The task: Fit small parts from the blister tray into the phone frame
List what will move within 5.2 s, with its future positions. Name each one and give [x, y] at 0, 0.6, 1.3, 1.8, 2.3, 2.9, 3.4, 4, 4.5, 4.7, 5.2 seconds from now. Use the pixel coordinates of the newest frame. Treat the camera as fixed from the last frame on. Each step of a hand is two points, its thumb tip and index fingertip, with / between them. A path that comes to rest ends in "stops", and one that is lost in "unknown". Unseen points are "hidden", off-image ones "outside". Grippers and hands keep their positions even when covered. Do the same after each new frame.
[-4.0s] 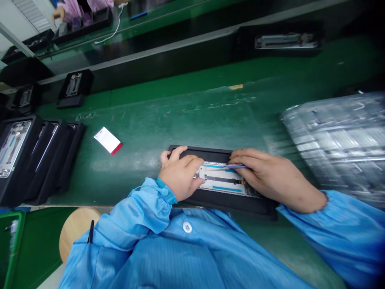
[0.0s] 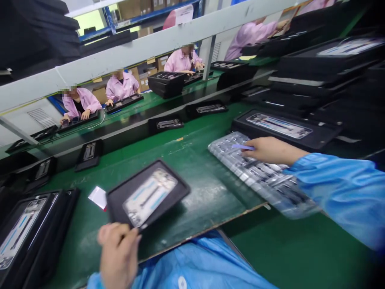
purple tweezers: [244, 148] [233, 130] [216, 157] [198, 187] [189, 206] [182, 200] [179, 202] [182, 207] [174, 207] [173, 205] [179, 211]
black tray with phone frame: [149, 197] [186, 201] [180, 201] [172, 206] [169, 206] stops
left hand: [134, 234]/[140, 231] [170, 230]/[172, 226] [161, 209]/[160, 209] [154, 222]/[154, 208] [162, 204]/[162, 200] [141, 201]/[144, 198] [145, 207]/[150, 200] stops
right hand: [242, 151]/[245, 150] [234, 132]/[239, 135] unknown

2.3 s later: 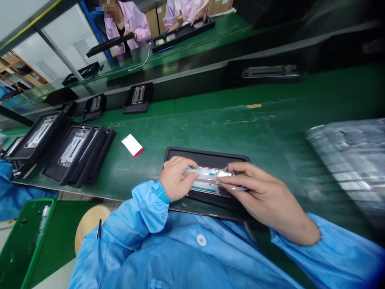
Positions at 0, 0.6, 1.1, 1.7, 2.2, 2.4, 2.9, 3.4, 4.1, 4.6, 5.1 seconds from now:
purple tweezers: [236, 189] [224, 177] [216, 176] [219, 183] [208, 179] [208, 177] [212, 185] [208, 184] [208, 181] [207, 184] [261, 153]
left hand: [196, 173]/[198, 169] [172, 160]/[175, 159] [173, 166]/[180, 163] [173, 168]/[182, 164] [174, 167]/[182, 163] [173, 167]/[182, 163] [173, 167]/[181, 164] [173, 167]/[181, 163] [173, 167]/[181, 164] [173, 168]/[182, 164] [181, 171]/[182, 164]
right hand: [228, 180]/[217, 179] [230, 173]/[215, 166] [222, 173]/[215, 172] [220, 175]/[213, 173] [212, 171]/[210, 170] [213, 170]/[210, 170] [217, 179]/[211, 171] [214, 178]/[211, 171] [208, 172]/[208, 169] [212, 175]/[209, 172] [237, 157]/[225, 156]

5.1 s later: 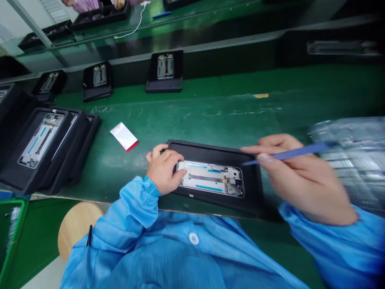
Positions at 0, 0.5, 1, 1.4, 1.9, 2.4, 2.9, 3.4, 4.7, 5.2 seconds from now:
purple tweezers: [289, 154] [252, 164] [253, 165] [248, 166] [226, 171] [246, 168] [247, 169] [254, 167] [217, 213] [240, 131]
black tray with phone frame: [211, 177] [208, 177] [209, 177] [208, 176] [208, 175] [208, 176] [208, 177] [209, 176] [209, 174] [238, 102]
left hand: [183, 169]/[183, 160] [184, 171]/[184, 160] [184, 169]/[187, 161] [184, 169]/[187, 161] [185, 169]/[189, 161] [185, 169]/[190, 161] [184, 169]/[190, 161] [184, 169]/[190, 161] [167, 160]/[170, 151] [165, 135]/[160, 128]
right hand: [256, 156]/[239, 154] [226, 163]/[223, 167] [224, 163]/[223, 165] [225, 162]/[224, 164] [215, 167]/[213, 168] [224, 164]/[222, 166] [221, 164]/[220, 167] [225, 162]/[224, 166] [227, 202]/[215, 194] [257, 127]/[250, 124]

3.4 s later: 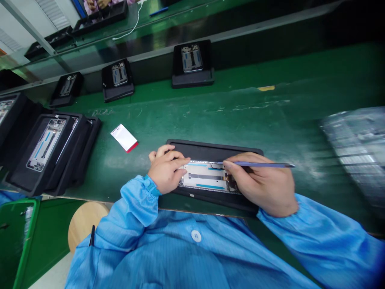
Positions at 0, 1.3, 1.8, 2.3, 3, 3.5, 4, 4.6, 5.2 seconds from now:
purple tweezers: [256, 165] [218, 213] [241, 128] [272, 36] [171, 164] [196, 197] outside outside [325, 184]
black tray with phone frame: [211, 175] [211, 173] [239, 97] [290, 29] [334, 33] stops
black tray with phone frame: [192, 62] [192, 62] [192, 62] [192, 62] [196, 124] [212, 171] [210, 168] [214, 169] [219, 169]
left hand: [184, 168]/[191, 160] [167, 159]/[169, 151] [163, 135]/[157, 128] [108, 155]/[101, 152] [126, 147]/[119, 138] unknown
right hand: [225, 161]/[224, 164] [228, 202]/[215, 193] [258, 123]/[251, 119] [252, 64]/[250, 58] [179, 158]/[183, 156] [204, 193]/[206, 189] outside outside [291, 203]/[286, 192]

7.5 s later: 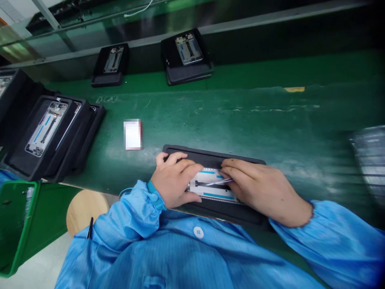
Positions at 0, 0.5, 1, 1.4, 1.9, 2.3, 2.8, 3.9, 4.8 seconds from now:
purple tweezers: [219, 182] [217, 179] [224, 185] [222, 187] [224, 188] [227, 188] [224, 186] hidden [264, 174]
right hand: [228, 173]/[221, 170] [231, 173]/[220, 169] [236, 177]/[221, 171] [234, 179]/[223, 172] [233, 180]/[221, 173] [232, 181]/[224, 173] [229, 179]/[221, 171] unknown

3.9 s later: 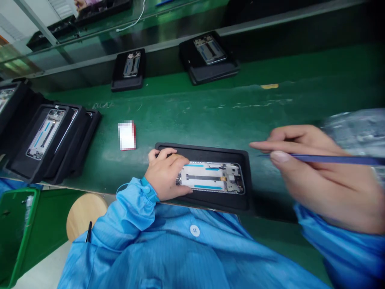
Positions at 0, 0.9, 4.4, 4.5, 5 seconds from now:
purple tweezers: hidden [245, 163] [198, 178] [196, 200] [210, 147]
black tray with phone frame: [209, 55] [209, 55] [200, 146] [200, 149] [190, 158]
white and red sheet: [127, 135] [127, 135] [135, 133] [133, 136] [121, 159]
left hand: [190, 189]/[189, 164] [190, 189]/[189, 165] [132, 127]/[130, 119] [127, 127]/[125, 122] [113, 148]/[108, 145]

